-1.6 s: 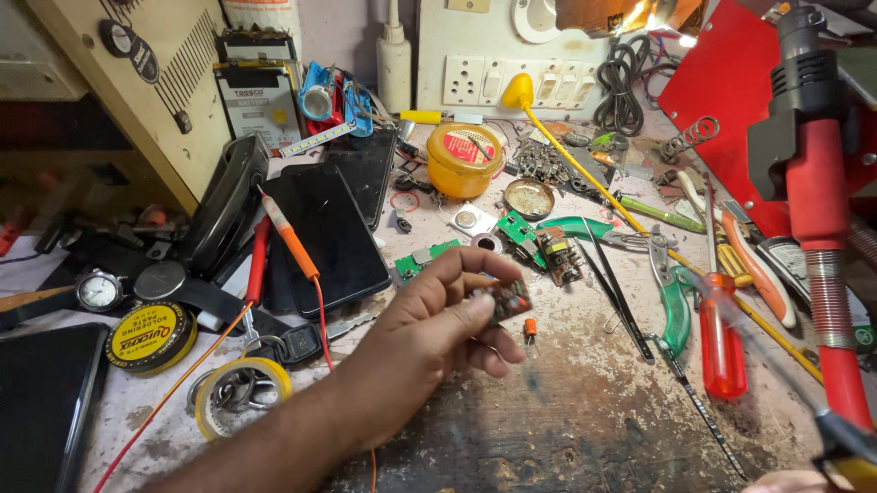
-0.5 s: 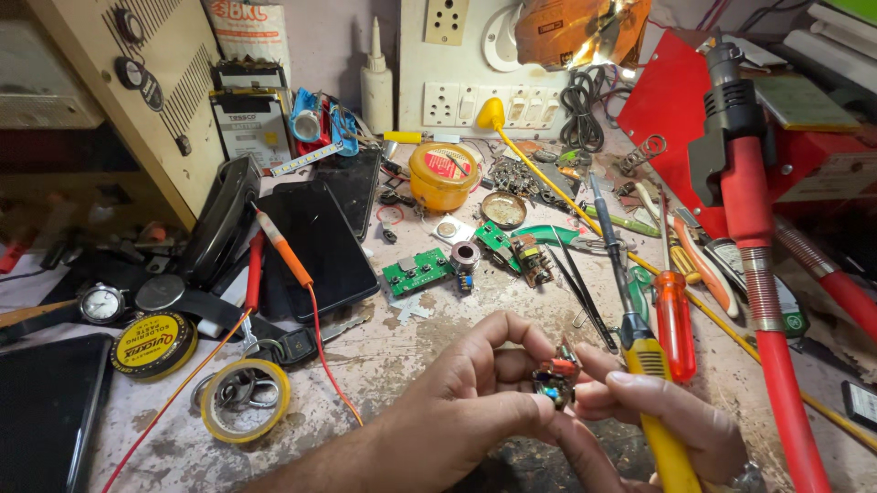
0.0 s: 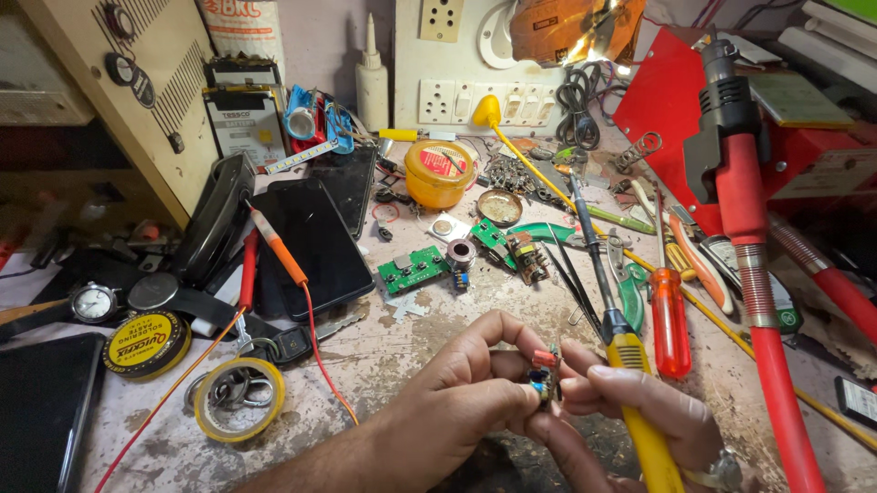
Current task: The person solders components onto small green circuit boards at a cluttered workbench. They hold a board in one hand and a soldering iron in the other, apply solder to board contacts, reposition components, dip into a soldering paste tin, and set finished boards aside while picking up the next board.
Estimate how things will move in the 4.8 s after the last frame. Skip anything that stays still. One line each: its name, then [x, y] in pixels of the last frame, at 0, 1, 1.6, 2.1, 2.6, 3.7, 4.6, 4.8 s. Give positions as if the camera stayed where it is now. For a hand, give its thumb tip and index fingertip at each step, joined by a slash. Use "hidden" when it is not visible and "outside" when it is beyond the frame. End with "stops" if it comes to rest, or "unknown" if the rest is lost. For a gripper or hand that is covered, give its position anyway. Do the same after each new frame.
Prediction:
small circuit board with red capacitor: [547, 378] [580, 380] [578, 381] [557, 351] [573, 378] [565, 374] stops
yellow-handled soldering iron: [625, 348] [671, 332] [678, 340] [674, 336] [662, 342] [654, 342] [660, 335] [661, 333]
left hand: [528, 396]/[543, 358] [557, 407]/[562, 382] [546, 382]/[562, 371] [538, 376]/[547, 349] [551, 415]/[565, 374] [552, 410]/[542, 347] [550, 406]/[555, 366] [550, 406]/[557, 359]
right hand: [552, 416]/[600, 372] [596, 425]/[668, 362] [614, 400]/[688, 360] [619, 396]/[674, 361] [603, 403]/[646, 371] [583, 399]/[614, 367] [607, 392]/[656, 360] [609, 389]/[654, 355]

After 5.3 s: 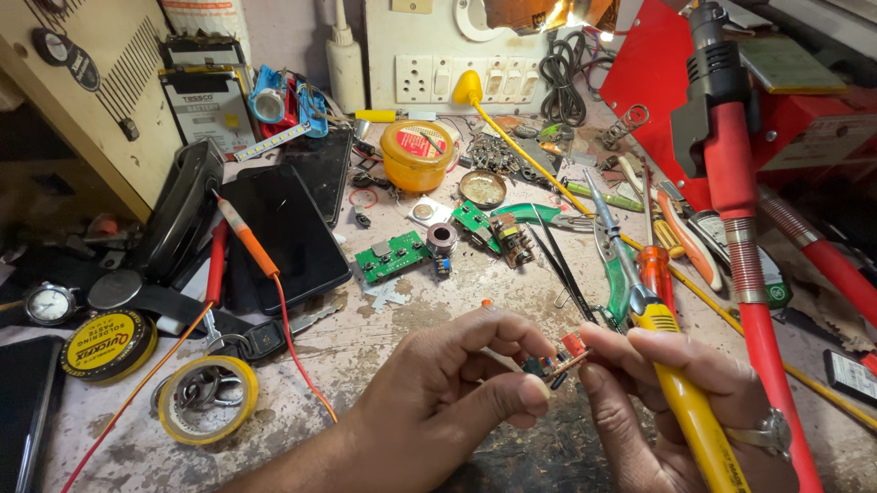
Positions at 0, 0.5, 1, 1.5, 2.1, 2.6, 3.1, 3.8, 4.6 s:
small circuit board with red capacitor: [558, 363] [536, 365] [548, 358] [538, 357] [481, 309] [469, 352] [473, 349] [473, 349] [480, 324]
yellow-handled soldering iron: [652, 314] [640, 321] [650, 319] [631, 317] [684, 329] [680, 329] [707, 347] [724, 345] [728, 345]
left hand: [533, 389]/[545, 359] [501, 329]/[531, 336] [520, 394]/[545, 322] [513, 378]/[534, 330] [476, 327]/[474, 312] [460, 372]/[480, 253] [388, 264]/[457, 260] [477, 348]/[470, 298] [476, 360]/[475, 289]
right hand: [601, 378]/[647, 337] [577, 395]/[631, 347] [574, 403]/[638, 347] [561, 391]/[629, 337] [658, 389]/[689, 362] [678, 381]/[683, 362] [740, 422]/[726, 382] [756, 413]/[734, 370] [774, 420]/[733, 365]

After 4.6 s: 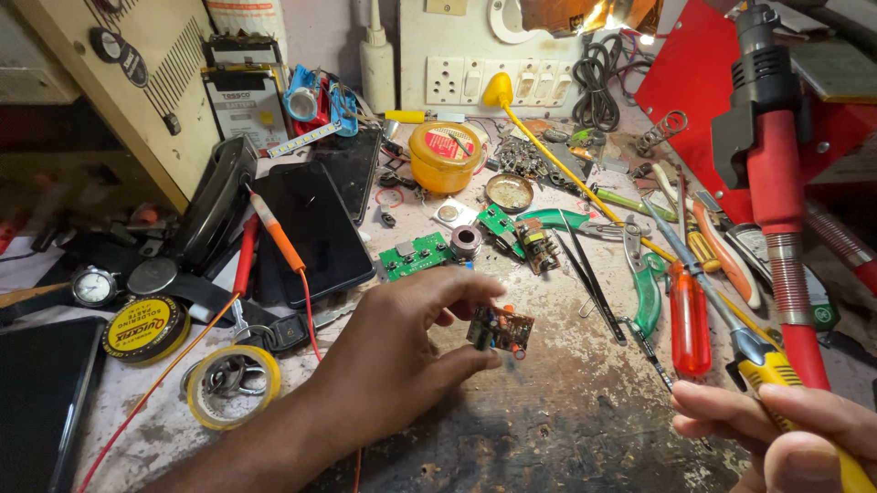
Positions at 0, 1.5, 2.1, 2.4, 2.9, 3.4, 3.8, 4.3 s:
small circuit board with red capacitor: [502, 330] hidden hidden [444, 371] [418, 366] [396, 362] [331, 213] [300, 179]
green circuit board with yellow transformer: [537, 246] [548, 252] [476, 350] [413, 337] [425, 361] hidden hidden hidden
left hand: [496, 366]/[498, 293] [562, 281]/[535, 224] [509, 372]/[515, 327] [447, 379]/[453, 319] [438, 383]/[460, 323] [400, 395]/[385, 347] [286, 207]/[330, 248] [357, 192]/[306, 175]
right hand: [814, 447]/[770, 386] [774, 439]/[756, 385] [792, 445]/[778, 389] [785, 440]/[770, 381] [806, 448]/[782, 383] [794, 438]/[765, 377] [769, 433]/[737, 373] [768, 445]/[744, 380]

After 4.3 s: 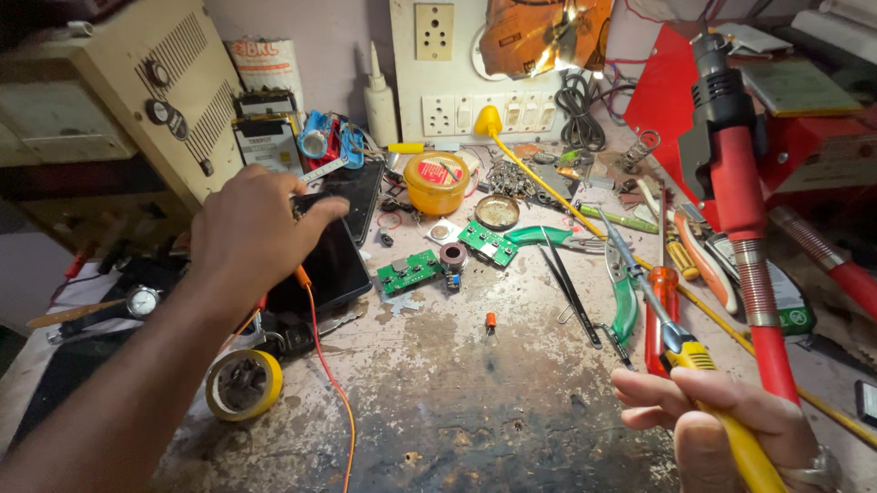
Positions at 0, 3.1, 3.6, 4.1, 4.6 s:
green circuit board with yellow transformer: hidden [476, 313] [451, 312] [453, 322] [452, 322]
yellow-handled soldering iron: [687, 355] hidden [695, 301] [666, 291] [660, 290]
left hand: [348, 215]/[308, 202] [457, 296]/[476, 297] [458, 322]/[454, 297] [456, 345]/[453, 310] [454, 347]/[451, 314]

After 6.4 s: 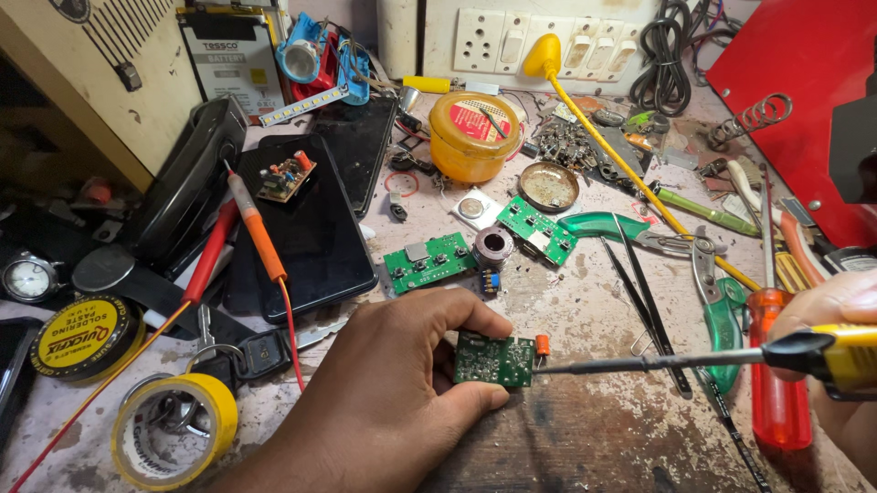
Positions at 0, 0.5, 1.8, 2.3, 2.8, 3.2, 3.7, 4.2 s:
yellow-handled soldering iron: [798, 353] [801, 347] [784, 359] [799, 405] [773, 438] [760, 455] [780, 457] [740, 462]
right hand: [833, 356]/[798, 348] [816, 349]/[796, 343] outside/[826, 353] [846, 373]/[801, 388] [825, 419]/[785, 413] [800, 461]/[821, 447] [808, 441]/[807, 424] [798, 479]/[788, 452]

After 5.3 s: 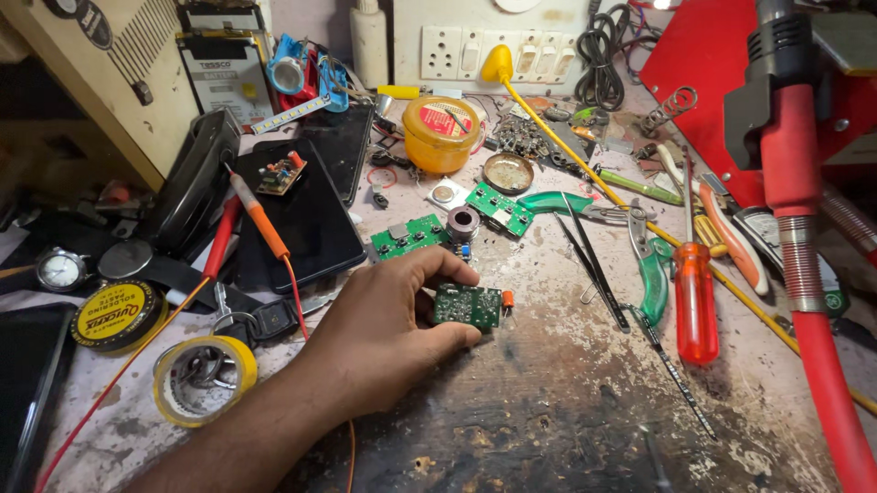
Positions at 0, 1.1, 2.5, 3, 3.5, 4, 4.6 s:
yellow-handled soldering iron: hidden [781, 413] [720, 448] [712, 454] [719, 451] [717, 455] [706, 457]
left hand: [473, 341]/[470, 281] [461, 326]/[458, 278] [472, 338]/[471, 284] stops
right hand: [761, 418]/[753, 418] [751, 422]/[737, 415] [754, 441]/[734, 432] [763, 451]/[740, 440] [754, 458]/[730, 444] [759, 461]/[740, 442] [761, 464]/[743, 446]

